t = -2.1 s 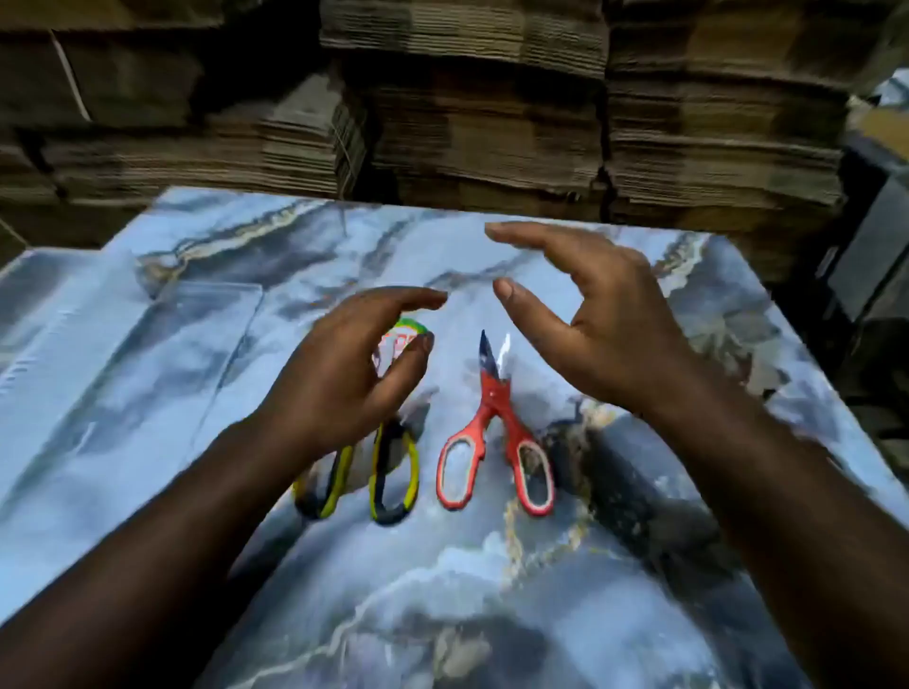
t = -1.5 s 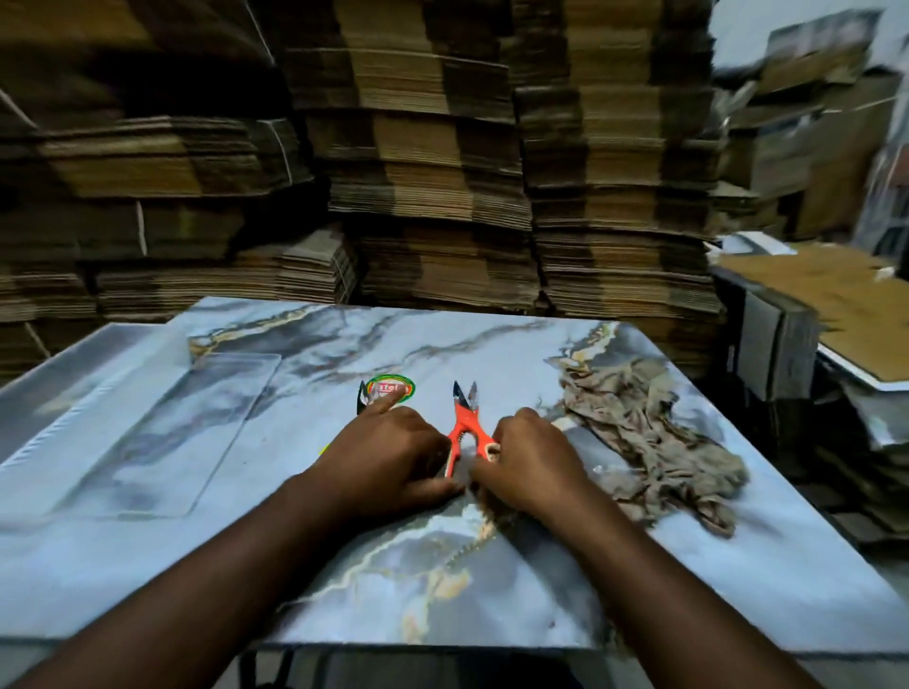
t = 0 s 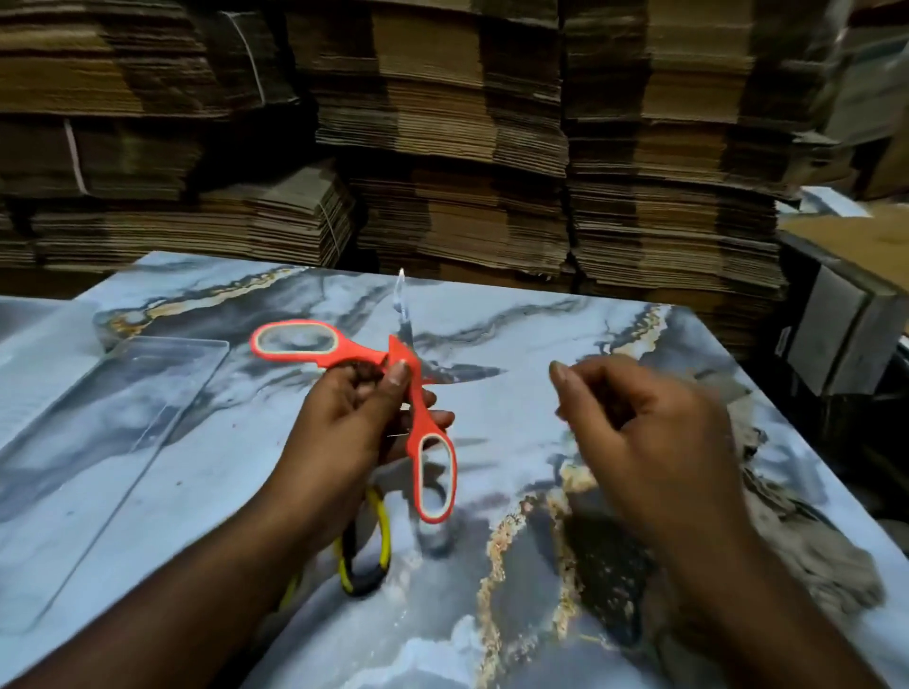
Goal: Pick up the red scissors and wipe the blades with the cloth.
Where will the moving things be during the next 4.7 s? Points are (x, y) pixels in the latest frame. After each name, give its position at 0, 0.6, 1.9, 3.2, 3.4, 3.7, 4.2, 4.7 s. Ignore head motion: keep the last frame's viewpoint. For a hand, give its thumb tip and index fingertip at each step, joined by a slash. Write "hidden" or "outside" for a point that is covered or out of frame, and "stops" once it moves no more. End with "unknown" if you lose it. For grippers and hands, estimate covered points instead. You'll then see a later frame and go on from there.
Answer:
red-handled scissors: (403, 368) (422, 356) (407, 354) (452, 392) (459, 401) (450, 421) stops
gray-brown cloth: (788, 533) (684, 502) (564, 516) (539, 533) (531, 542) (548, 559) (542, 565) (550, 572)
left hand: (401, 362)/(419, 379) (416, 349)/(432, 368) (401, 348)/(415, 361) (446, 394)/(449, 408) (453, 401)/(457, 418) (448, 416)/(448, 439) (445, 419)/(440, 433) (448, 415)/(443, 430)
right hand: (559, 373)/(553, 394) (627, 388)/(660, 407) (516, 429)/(525, 408) (510, 439)/(499, 422) (500, 431)/(485, 427) (479, 475)/(479, 470) (471, 453)/(470, 454) (485, 470)/(477, 467)

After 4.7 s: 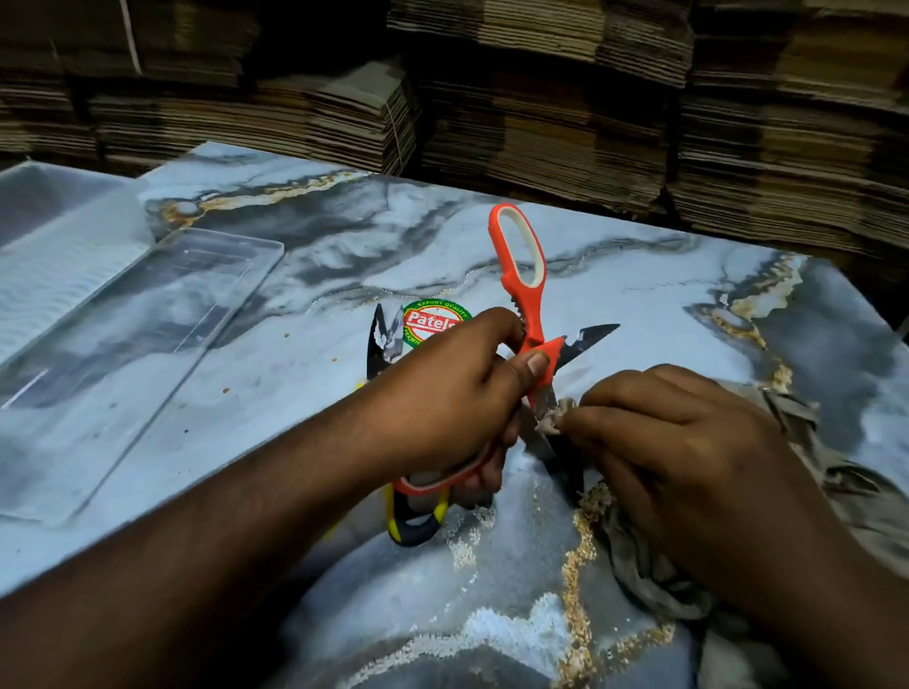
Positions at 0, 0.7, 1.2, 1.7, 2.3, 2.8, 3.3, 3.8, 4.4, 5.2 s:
gray-brown cloth: (675, 568) (665, 562) (669, 589) (668, 587) (667, 570) (681, 586) (671, 582) (872, 517) (829, 504) (816, 499)
left hand: (541, 351)/(532, 370) (539, 349)/(534, 368) (540, 351)/(532, 381) (539, 350)/(528, 378) (546, 369)/(534, 391) (536, 363)/(526, 388) (538, 357)/(531, 383) (533, 358)/(524, 382) stops
right hand: (586, 425)/(571, 419) (579, 405)/(553, 395) (567, 449)/(563, 446) (569, 438)/(561, 431) (600, 415)/(575, 396) (574, 429)/(571, 433) (575, 421)/(573, 426) (578, 446)/(572, 451) (556, 423)/(546, 417) (556, 439)/(561, 439)

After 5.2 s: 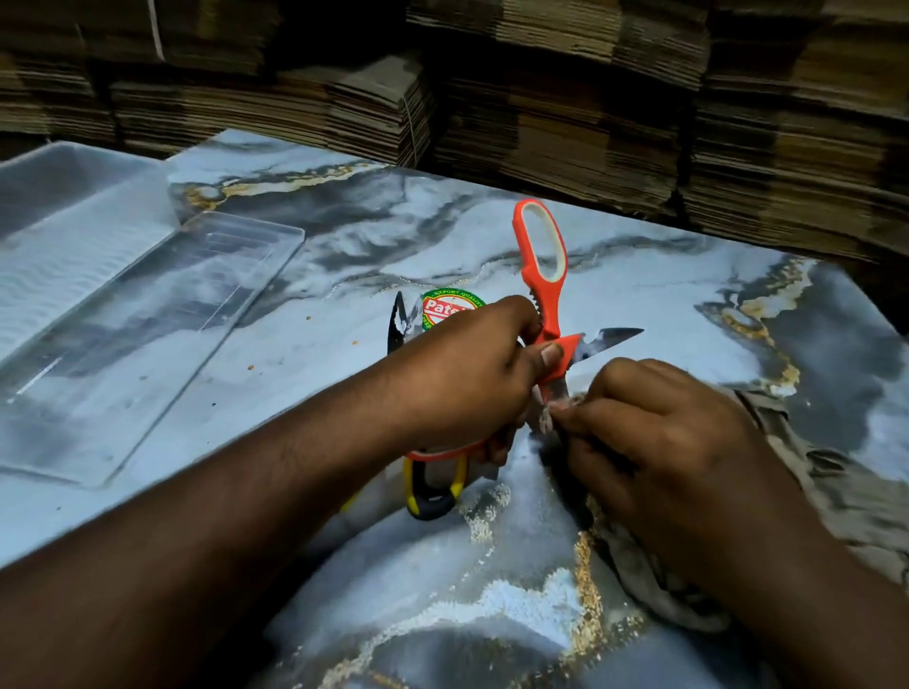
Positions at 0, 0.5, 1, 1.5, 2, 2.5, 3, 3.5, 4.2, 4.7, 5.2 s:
red-handled scissors: (560, 354) (544, 358) (549, 355) (544, 356) (548, 364) (541, 371) (531, 371) (533, 374) (530, 368) (546, 355) (551, 366)
gray-brown cloth: (824, 483) (699, 557) (822, 483) (708, 568) (823, 482) (820, 475) (813, 477) (805, 463) (808, 472) (733, 563) (851, 484)
left hand: (554, 343)/(538, 362) (537, 346)/(519, 371) (537, 343)/(518, 361) (535, 345)/(517, 367) (539, 353)/(519, 381) (533, 355)/(514, 390) (528, 351)/(499, 389) (531, 354)/(501, 393) (528, 352)/(499, 401) (552, 344)/(529, 366) (554, 367)/(535, 375)
right hand: (572, 423)/(575, 424) (615, 406)/(595, 382) (575, 398)/(574, 398) (615, 403)/(600, 384) (571, 402)/(559, 393) (575, 441)/(559, 431) (561, 434)/(538, 418) (573, 456)/(552, 443) (555, 447)/(547, 441) (634, 394)/(625, 380) (587, 426)/(565, 412)

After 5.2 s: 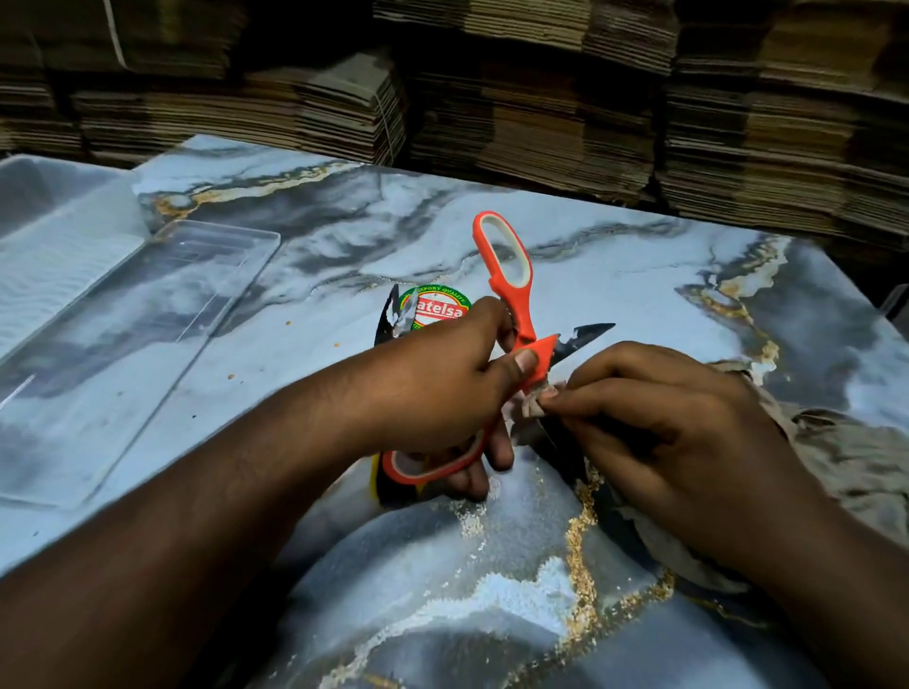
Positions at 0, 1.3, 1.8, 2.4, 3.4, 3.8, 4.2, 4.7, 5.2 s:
red-handled scissors: (534, 357) (528, 355) (528, 356) (588, 354) (584, 371) (591, 367) (574, 363) (578, 355) (567, 360)
gray-brown cloth: (831, 455) (823, 454) (732, 555) outside (861, 441) outside (878, 450) (858, 451) (852, 453)
yellow-and-black pliers: (384, 462) (387, 459) (387, 458) (393, 443) (353, 388) (359, 384) (351, 383) (341, 382) (327, 376)
left hand: (538, 358)/(520, 367) (525, 344)/(509, 356) (532, 348)/(508, 360) (584, 352)/(562, 357) (577, 366)/(563, 376) (578, 361)/(564, 372) (565, 358)/(550, 372) (570, 350)/(553, 363) (557, 352)/(536, 368)
right hand: (573, 414)/(551, 402) (543, 449)/(540, 444) (620, 399)/(602, 377) (632, 400)/(620, 388) (615, 438)/(608, 450) (684, 408)/(665, 395) (623, 446)/(603, 443) (623, 439)/(601, 432) (619, 442)/(593, 427)

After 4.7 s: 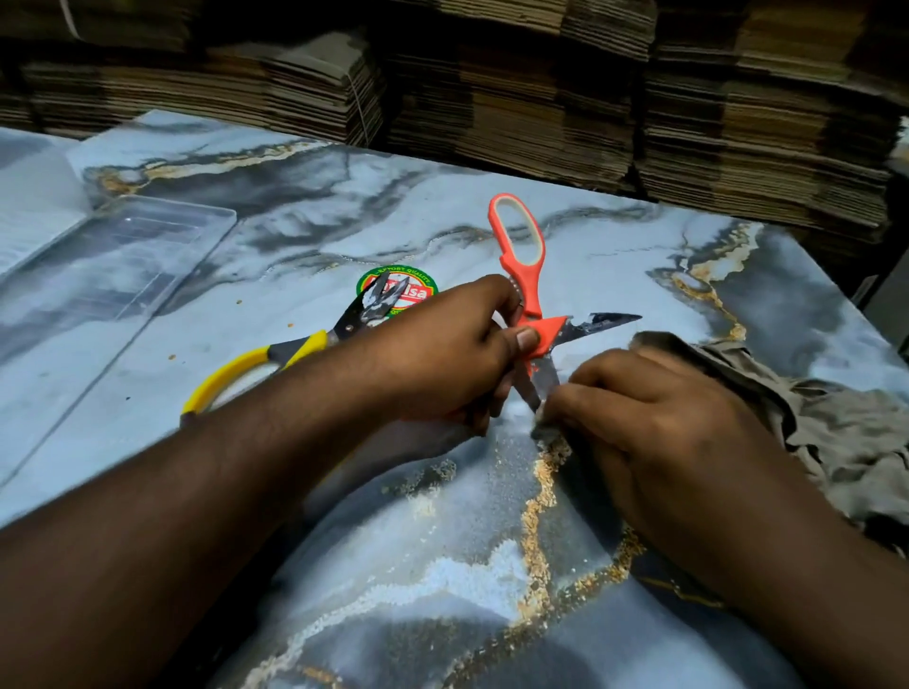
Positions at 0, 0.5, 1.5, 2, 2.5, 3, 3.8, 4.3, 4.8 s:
gray-brown cloth: (817, 426) (810, 429) outside (871, 438) (895, 432) (891, 439) outside (828, 432) (827, 444)
left hand: (533, 329)/(516, 342) (520, 332)/(499, 349) (518, 332)/(500, 349) (515, 336)/(499, 353) (518, 336)/(497, 353) (519, 336)/(501, 354) (522, 339)/(503, 360) stops
right hand: (586, 420)/(563, 413) (582, 424)/(555, 408) (639, 414)/(610, 402) (585, 413)/(567, 410) (626, 408)/(599, 397) (612, 431)/(585, 425) (624, 407)/(599, 397) (573, 426)/(544, 402) (585, 435)/(555, 403)

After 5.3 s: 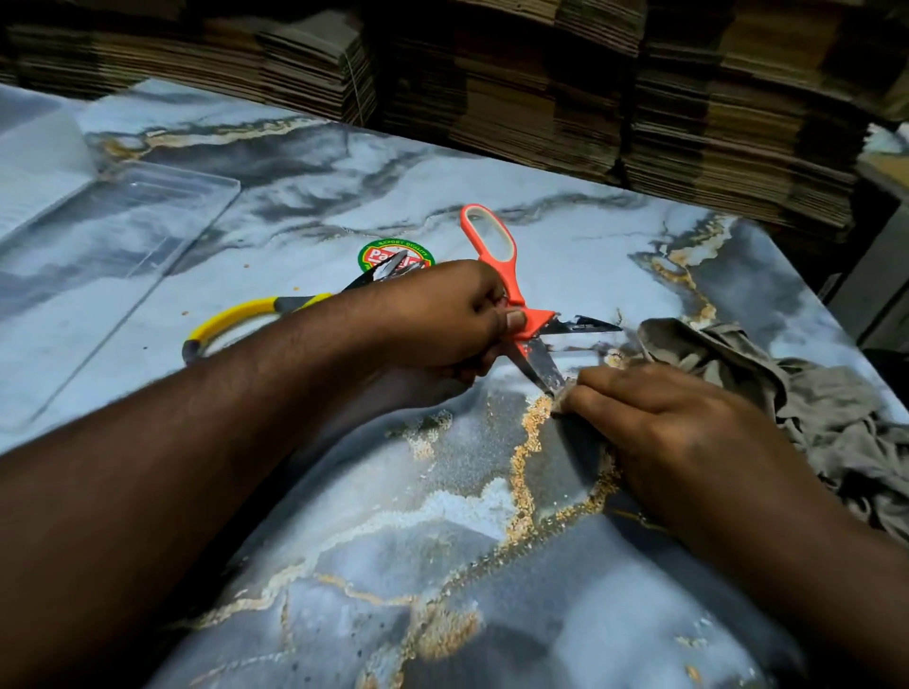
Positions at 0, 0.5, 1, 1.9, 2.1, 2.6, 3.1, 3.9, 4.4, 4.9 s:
red-handled scissors: (527, 322) (530, 316) (539, 313) (587, 336) (580, 341) (586, 330) (584, 328) (587, 327) (588, 335) (578, 341)
gray-brown cloth: (802, 412) (844, 423) outside outside (893, 430) (878, 405) (846, 378) (711, 326) (831, 374) (820, 379)
left hand: (519, 310)/(491, 337) (521, 308)/(502, 322) (528, 308)/(511, 318) (594, 339)/(579, 332) (585, 340)/(572, 335) (603, 337)/(594, 332) (602, 340)/(593, 332) (597, 339)/(595, 339) (604, 350)/(599, 346) (598, 354)/(588, 348)
right hand: (624, 464)/(575, 400) (573, 401)/(547, 378) (661, 391)/(635, 373) (620, 339)/(603, 313) (626, 343)/(604, 320) (624, 332)/(614, 323) (615, 336)/(600, 329) (715, 274)/(723, 227) (635, 306)/(625, 298) (615, 325)/(606, 327)

